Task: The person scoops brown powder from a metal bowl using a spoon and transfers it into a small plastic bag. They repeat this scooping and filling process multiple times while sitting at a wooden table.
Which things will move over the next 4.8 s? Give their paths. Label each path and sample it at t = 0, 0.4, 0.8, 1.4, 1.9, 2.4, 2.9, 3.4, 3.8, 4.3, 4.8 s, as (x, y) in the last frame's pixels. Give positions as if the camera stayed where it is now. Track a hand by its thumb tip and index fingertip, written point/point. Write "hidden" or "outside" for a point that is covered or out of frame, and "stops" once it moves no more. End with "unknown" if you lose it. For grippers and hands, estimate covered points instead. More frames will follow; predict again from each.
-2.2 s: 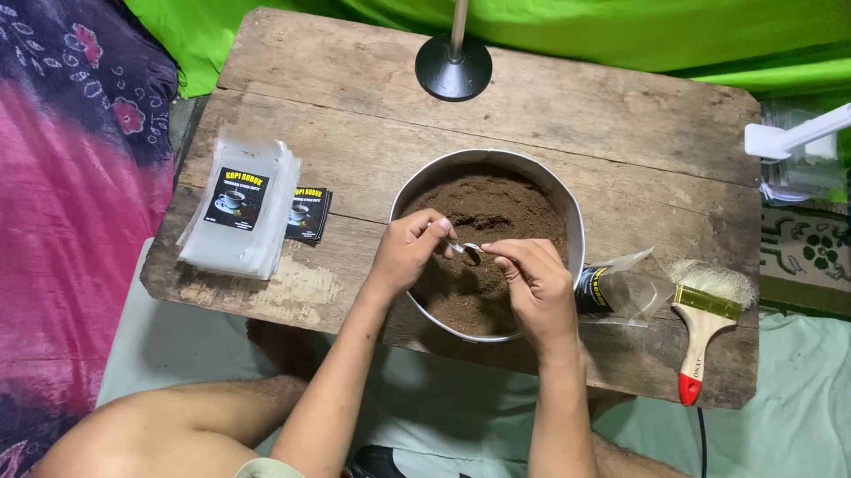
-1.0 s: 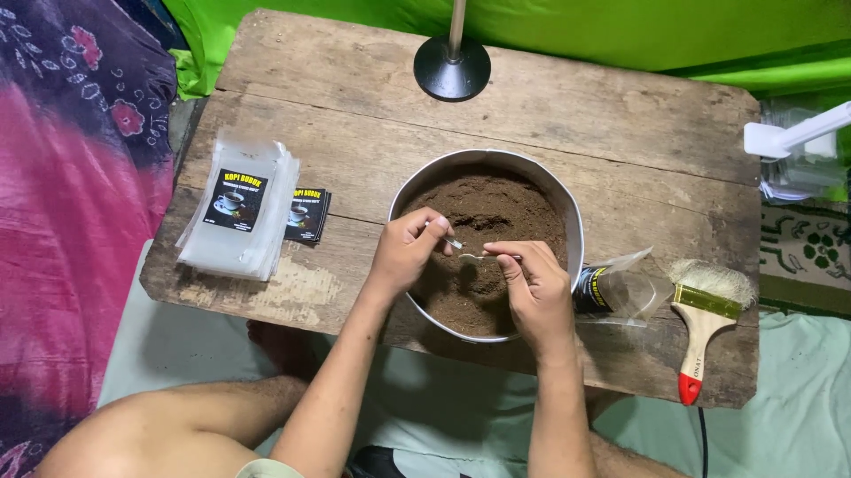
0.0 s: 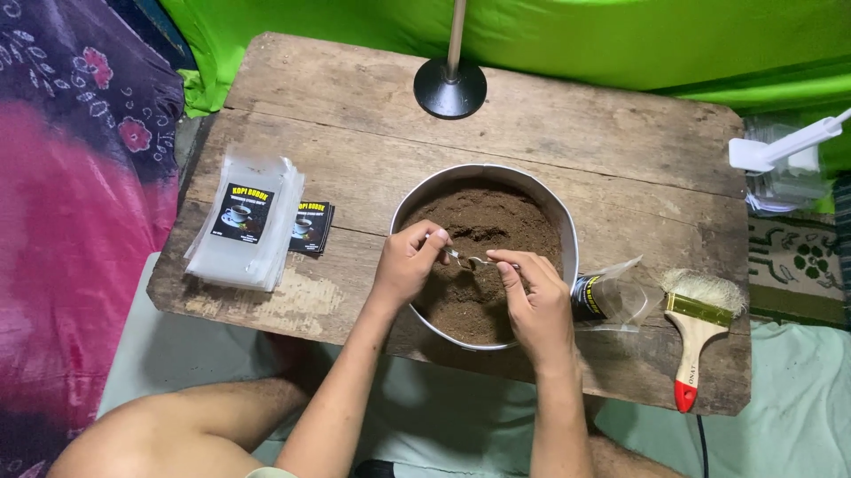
small white plastic spoon: (452, 254) (450, 251) (450, 250) (451, 251) (453, 252) (455, 255) (530, 255) (522, 267) (454, 257) (459, 268) (457, 267)
left hand: (442, 234)/(452, 248) (439, 230)/(448, 245) (437, 229)/(448, 242) (442, 233)/(451, 248) (443, 233)/(450, 247) (446, 240)/(452, 248) (508, 228)/(522, 242) (501, 257)/(514, 263) (438, 248)/(449, 253) (446, 257)/(452, 265) (445, 256)/(451, 263)
right hand: (502, 264)/(488, 258) (502, 269)/(486, 264) (509, 259)/(495, 252) (496, 257)/(482, 249) (492, 275)/(492, 246) (657, 332)/(678, 306) (558, 296)/(605, 257) (571, 299)/(621, 269) (563, 300)/(620, 260) (577, 301)/(642, 263) (571, 300)/(621, 260)

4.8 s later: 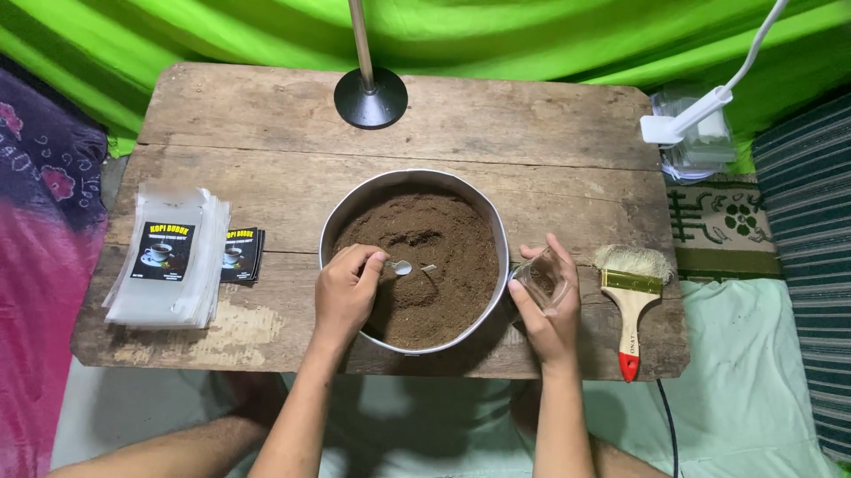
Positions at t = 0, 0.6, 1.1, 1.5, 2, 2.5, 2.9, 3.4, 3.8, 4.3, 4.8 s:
small white plastic spoon: (394, 266) (396, 265) (401, 268) (400, 265) (394, 212) (409, 255) hidden hidden hidden hidden hidden
small white plastic spoon: (427, 267) (427, 267) (427, 267) (427, 267) (429, 213) (442, 254) (439, 286) (437, 254) (437, 210) (434, 267) (436, 263)
left hand: (380, 255)/(387, 262) (381, 255)/(387, 262) (397, 268)/(398, 263) (397, 268)/(401, 262) (384, 208)/(390, 204) (400, 259)/(410, 255) (399, 299)/(403, 296) (401, 260)/(409, 260) (384, 201)/(390, 198) (390, 260)/(392, 262) (394, 277)/(404, 275)
right hand: (508, 282)/(549, 237) (518, 272)/(567, 225) (541, 279)/(623, 218) (427, 279)/(450, 222) (434, 220)/(427, 209) (447, 254)/(437, 255) (445, 288)/(437, 284) (447, 256)/(440, 250) (444, 217)/(438, 209) (448, 269)/(441, 268) (447, 273)/(438, 265)

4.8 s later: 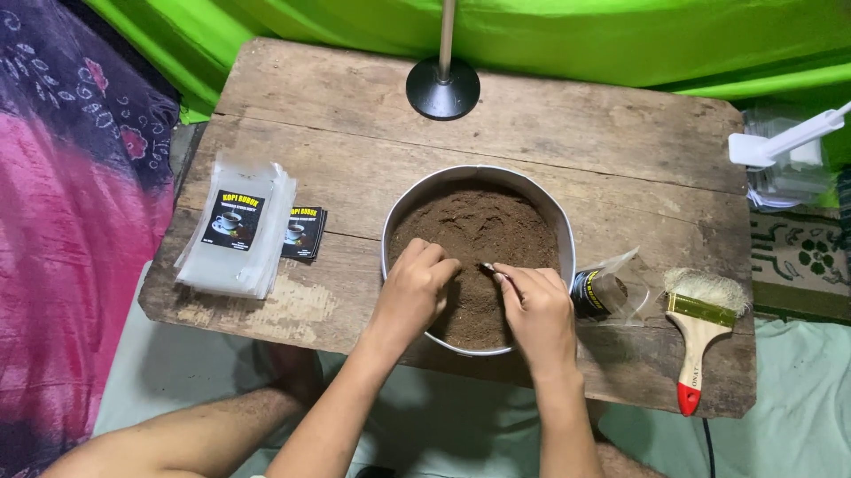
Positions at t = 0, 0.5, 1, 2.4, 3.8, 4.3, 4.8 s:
small white plastic spoon: (491, 267) (488, 241) (485, 256) (488, 269) (493, 310) (489, 269) (494, 227)
left hand: (444, 276)/(455, 275) (454, 254)/(459, 250) (441, 247)/(449, 241) (441, 253)/(442, 257) (451, 305)/(447, 310) (455, 276)/(454, 278) (451, 224)/(452, 222)
right hand: (500, 278)/(493, 269) (497, 254)/(489, 242) (493, 264)/(484, 258) (499, 272)/(491, 264) (496, 318)/(493, 310) (495, 277)/(491, 270) (497, 233)/(494, 228)

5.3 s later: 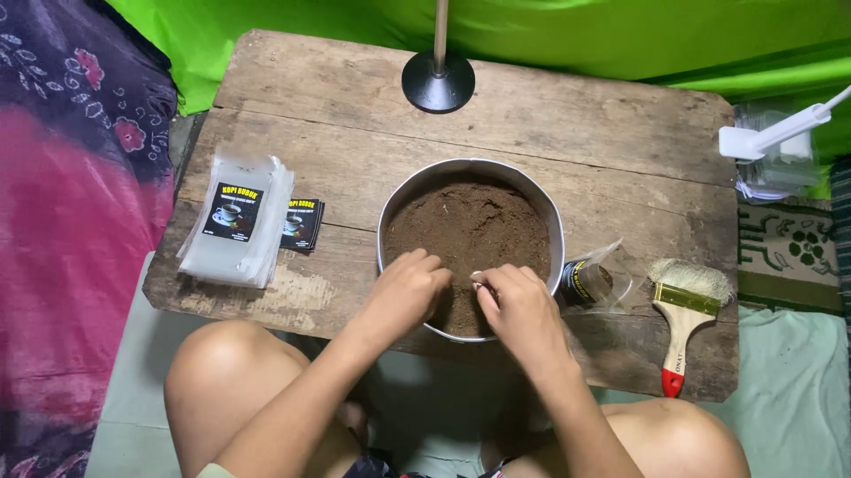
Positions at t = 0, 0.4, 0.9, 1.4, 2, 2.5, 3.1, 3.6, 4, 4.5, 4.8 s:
small white plastic spoon: hidden hidden hidden hidden hidden hidden hidden hidden (439, 276) (439, 297) (437, 273)
small white plastic spoon: (476, 281) (481, 271) (486, 233) (483, 234) (474, 290) (482, 262) (492, 249) (501, 269) (495, 275) (486, 278) (489, 273)
left hand: (440, 280)/(441, 286) (438, 272)/(441, 277) (445, 256)/(446, 256) (448, 220)/(453, 216) (439, 289)/(436, 297) (439, 276)/(443, 274) (438, 261)/(442, 255) (433, 271)/(434, 266) (438, 266)/(430, 273) (437, 289)/(425, 297) (436, 260)/(430, 268)
right hand: (482, 289)/(477, 284) (488, 279)/(484, 273) (494, 239)/(491, 234) (490, 238)/(487, 233) (479, 299)/(475, 292) (487, 269)/(483, 263) (495, 255)/(493, 251) (504, 275)/(501, 269) (497, 280)/(500, 276) (494, 283)/(490, 280) (495, 268)/(490, 266)

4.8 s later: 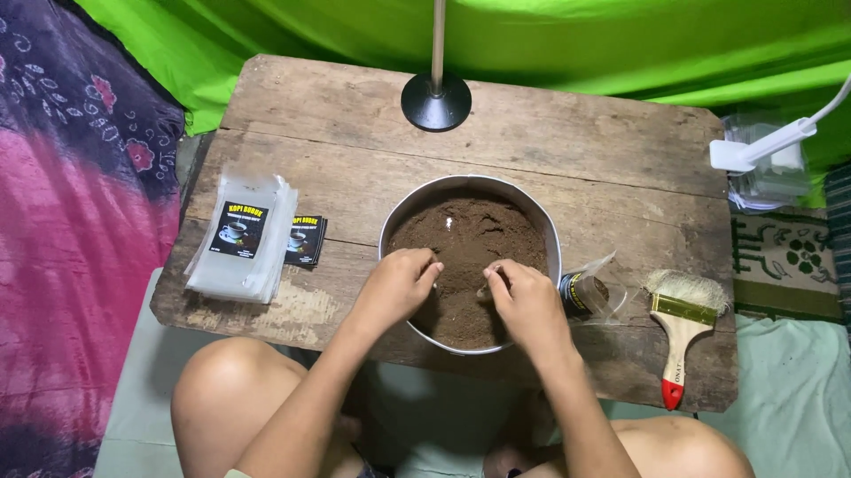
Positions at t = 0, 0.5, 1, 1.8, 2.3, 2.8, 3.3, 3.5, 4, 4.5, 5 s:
small white plastic spoon: (435, 283) hidden hidden hidden (445, 264) (448, 265) (448, 258) (451, 261) (449, 263) (445, 256) (445, 252)
small white plastic spoon: (487, 281) (492, 262) (496, 254) (479, 262) (483, 268) (473, 268) (487, 262) (485, 265) (471, 262) (463, 258) (479, 254)
left hand: (434, 270)/(429, 277) (442, 280)/(434, 285) (452, 274)/(454, 274) (444, 270)/(445, 269) (439, 261)/(447, 264) (436, 249)/(446, 256) (444, 254)/(449, 255) (445, 256)/(451, 258) (438, 250)/(450, 255) (434, 240)/(444, 245) (432, 237)/(441, 241)
right hand: (492, 277)/(488, 274) (493, 263)/(490, 258) (501, 259)/(492, 247) (485, 266)/(475, 256) (489, 273)/(480, 264) (485, 272)/(473, 265) (492, 266)/(485, 258) (491, 270)/(483, 261) (485, 269)/(469, 260) (487, 266)/(467, 265) (502, 265)/(484, 262)

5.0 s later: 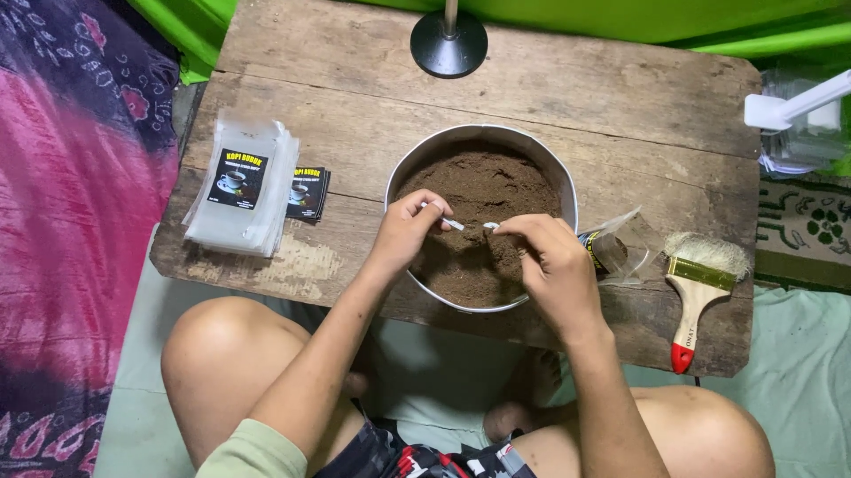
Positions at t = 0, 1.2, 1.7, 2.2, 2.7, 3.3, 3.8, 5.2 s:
small white plastic spoon: (453, 223) (453, 226) (457, 230) (447, 213) (507, 205) (549, 207) (478, 208) (454, 187)
small white plastic spoon: (492, 226) (489, 234) (485, 231) (497, 238) (497, 238) (497, 238) (497, 238) (496, 187)
left hand: (439, 207)/(449, 212) (437, 207)/(449, 215) (445, 214)/(455, 219) (434, 196)/(445, 201) (492, 187)/(500, 192) (521, 199)/(539, 200) (455, 201)/(472, 200) (450, 189)/(453, 181)
right hand: (516, 238)/(497, 235) (504, 240)/(490, 235) (505, 236)/(490, 233) (506, 260)/(519, 216) (574, 260)/(675, 203) (565, 244)/(607, 202) (586, 250)/(655, 206) (502, 194)/(498, 186)

